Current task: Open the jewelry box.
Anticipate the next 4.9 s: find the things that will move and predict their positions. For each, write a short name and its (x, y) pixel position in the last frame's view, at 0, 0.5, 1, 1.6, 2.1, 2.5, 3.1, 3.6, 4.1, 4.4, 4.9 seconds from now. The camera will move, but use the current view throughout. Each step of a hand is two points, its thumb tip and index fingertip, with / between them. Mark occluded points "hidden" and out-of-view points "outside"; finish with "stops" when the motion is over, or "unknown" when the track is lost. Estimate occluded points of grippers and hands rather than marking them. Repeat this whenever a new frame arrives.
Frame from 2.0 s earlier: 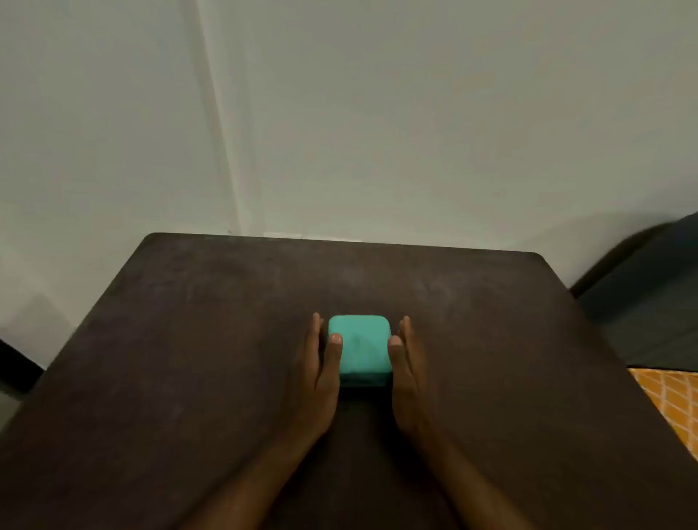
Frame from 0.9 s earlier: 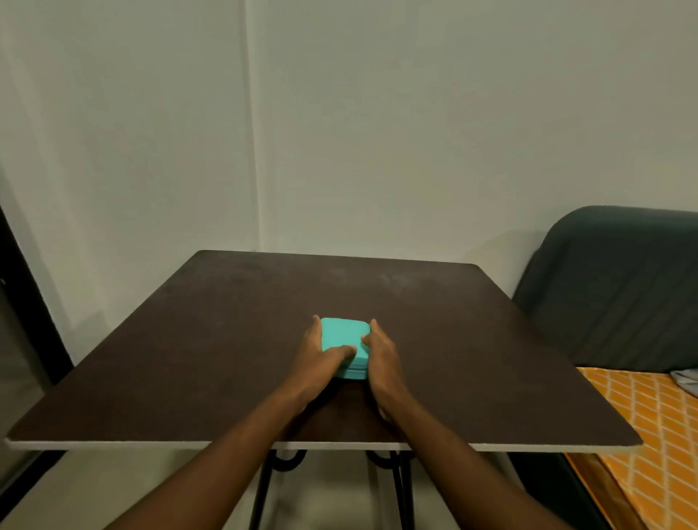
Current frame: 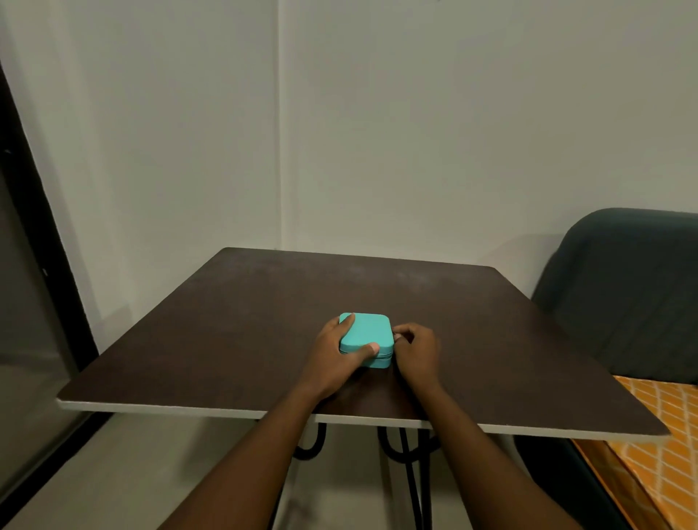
left hand: (375, 346)/(349, 314) (375, 348)/(350, 317) (368, 352)/(350, 320) (379, 372)/(364, 372) (364, 368)/(357, 377) (325, 349)/(328, 358) (331, 325)/(334, 334) (326, 329)/(333, 323) (341, 334)/(339, 313) (339, 339)/(338, 308) (341, 340)/(337, 312)
right hand: (400, 336)/(392, 333) (406, 358)/(398, 363) (399, 356)/(395, 350) (394, 365)/(386, 339) (390, 354)/(387, 337) (389, 353)/(386, 335) (388, 353)/(384, 335) (382, 355)/(383, 329) (381, 356)/(394, 322) (375, 348)/(377, 323) (372, 330)/(384, 304)

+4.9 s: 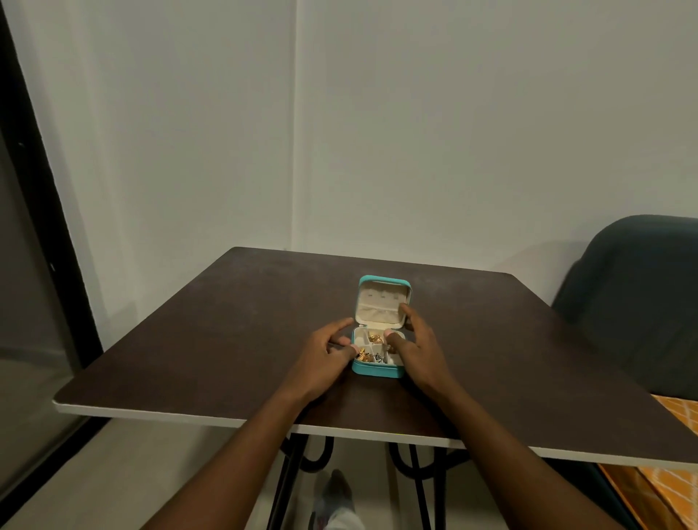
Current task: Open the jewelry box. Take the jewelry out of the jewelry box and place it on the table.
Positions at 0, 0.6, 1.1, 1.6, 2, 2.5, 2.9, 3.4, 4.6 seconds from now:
small metal jewelry piece: hidden hidden hidden hidden (397, 348) (476, 369) (477, 364) hidden (480, 364)
left hand: (354, 344)/(350, 313) (357, 343)/(356, 324) (377, 348)/(374, 331) (388, 351)/(390, 337) (401, 356)/(405, 334) (487, 384)/(471, 364) (486, 387)/(474, 368) (383, 341)/(393, 324) (377, 352)/(389, 344)
right hand: (388, 333)/(401, 305) (400, 332)/(400, 326) (395, 338)/(393, 338) (394, 344)/(394, 341) (414, 337)/(409, 333) (476, 355)/(473, 357) (479, 348)/(474, 347) (440, 345)/(434, 338) (393, 342)/(398, 343)

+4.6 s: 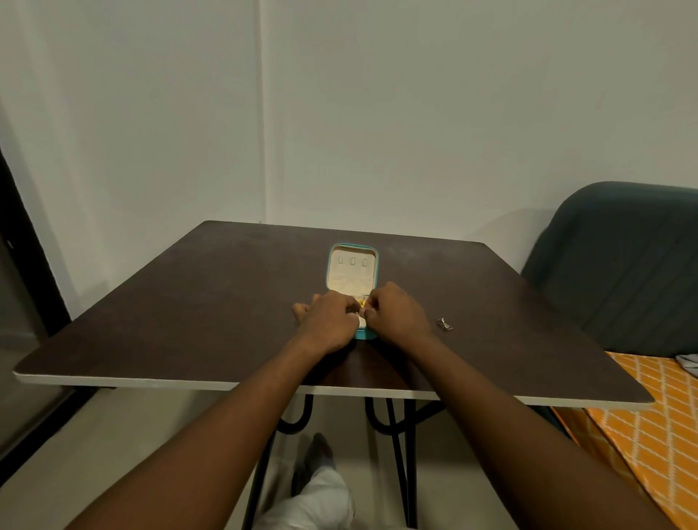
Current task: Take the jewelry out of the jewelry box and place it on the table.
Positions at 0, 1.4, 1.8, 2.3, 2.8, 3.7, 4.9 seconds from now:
silver dangling earring: hidden (365, 287) (379, 290) (378, 290) (379, 290) (410, 293) (488, 328)
silver dangling earring: hidden (367, 285) (383, 292) (383, 283) (382, 290) (415, 298) (491, 336)
left hand: (347, 316)/(359, 309) (359, 286)/(365, 284) (373, 286)/(376, 279) (368, 287)/(370, 287) (375, 281)/(378, 284) (400, 286)/(400, 299) (480, 306)/(493, 313)
right hand: (363, 307)/(369, 309) (370, 270)/(371, 282) (395, 261)/(385, 265) (396, 277)/(385, 273) (380, 301)/(375, 293) (410, 309)/(409, 298) (501, 335)/(496, 325)

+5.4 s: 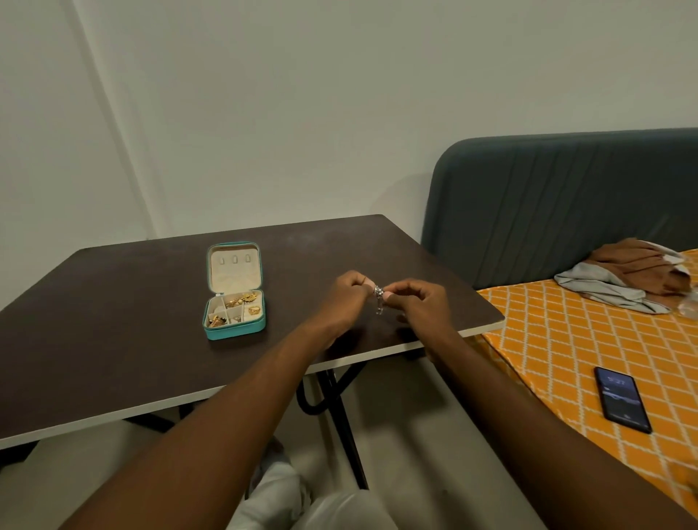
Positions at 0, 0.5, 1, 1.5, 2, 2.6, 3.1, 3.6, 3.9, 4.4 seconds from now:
silver dangling earring: (380, 306) (391, 292) (384, 294) (386, 293) (387, 308) (390, 310) (400, 301) (411, 309) (397, 312) (393, 300)
left hand: (370, 286)/(376, 291) (365, 279)/(377, 279) (360, 280)/(371, 278) (364, 285)/(376, 283) (375, 289)/(381, 288) (380, 288)/(388, 285) (364, 280)/(372, 279) (377, 269)/(380, 283) (381, 298)/(385, 287) (377, 289)/(377, 278)
right hand: (388, 296)/(384, 293) (401, 288)/(395, 284) (402, 300)/(392, 288) (392, 295)/(390, 291) (395, 303)/(389, 297) (397, 290)/(388, 285) (409, 287)/(408, 273) (407, 290)/(406, 278) (398, 293)/(398, 284) (391, 289)/(393, 281)

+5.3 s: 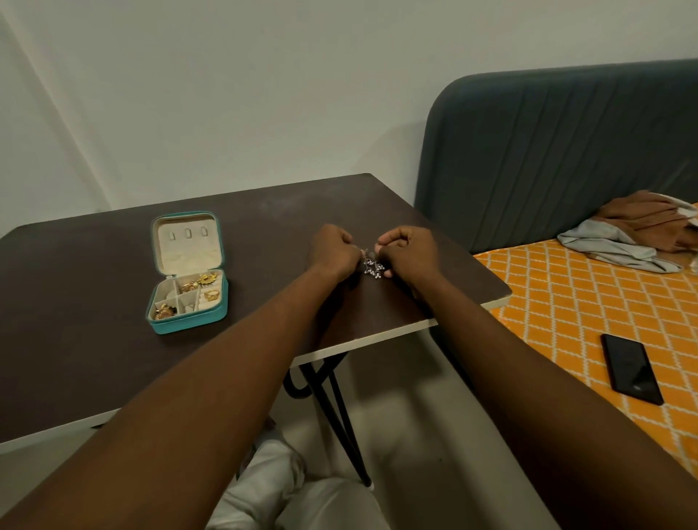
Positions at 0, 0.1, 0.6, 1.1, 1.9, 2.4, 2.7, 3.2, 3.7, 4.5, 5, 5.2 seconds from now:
gold bell earring: hidden hidden hidden hidden (167, 303) (191, 281) (259, 278) (314, 295) (337, 287) (341, 290) stops
left hand: (358, 258)/(355, 253) (361, 248)/(363, 245) (328, 207)/(333, 205) (154, 254)/(162, 242) (147, 291)/(157, 285) (186, 272)/(200, 265) (248, 272)/(256, 266) (307, 283)/(314, 277) (333, 284)/(339, 283) (211, 257)/(212, 252) (150, 269)/(156, 261) (147, 279)/(153, 271)
right hand: (381, 250)/(379, 248) (384, 246)/(381, 244) (331, 229)/(320, 223) (193, 278)/(184, 274) (171, 290)/(169, 292) (204, 259)/(191, 264) (259, 268)/(247, 270) (317, 289)/(308, 284) (334, 284)/(328, 279) (295, 242)/(288, 236) (174, 265)/(169, 254) (188, 273)/(183, 269)

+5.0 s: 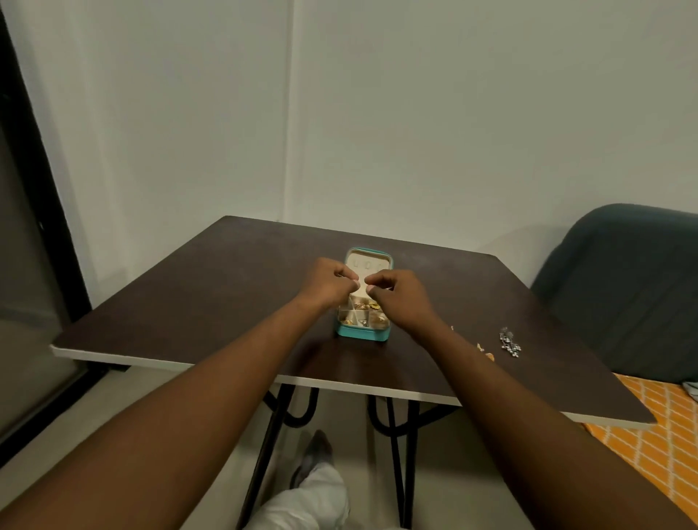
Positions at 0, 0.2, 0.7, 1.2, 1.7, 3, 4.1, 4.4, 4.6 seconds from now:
gold bell earring: hidden hidden hidden (361, 283) (424, 297) (504, 359) (497, 357) (497, 357) hidden
left hand: (354, 285)/(357, 280) (345, 290)/(348, 285) (346, 298)/(351, 295) (357, 284)/(363, 279) (419, 282)/(421, 278) (489, 342)/(491, 343) (360, 292)/(365, 287) (352, 303)/(355, 297) (355, 298)/(358, 294)
right hand: (372, 288)/(367, 278) (372, 296)/(366, 291) (355, 297)/(363, 285) (368, 280)/(365, 280) (428, 295)/(420, 286) (506, 357)/(496, 350) (387, 299)/(383, 293) (377, 311)/(376, 306) (377, 306)/(378, 307)

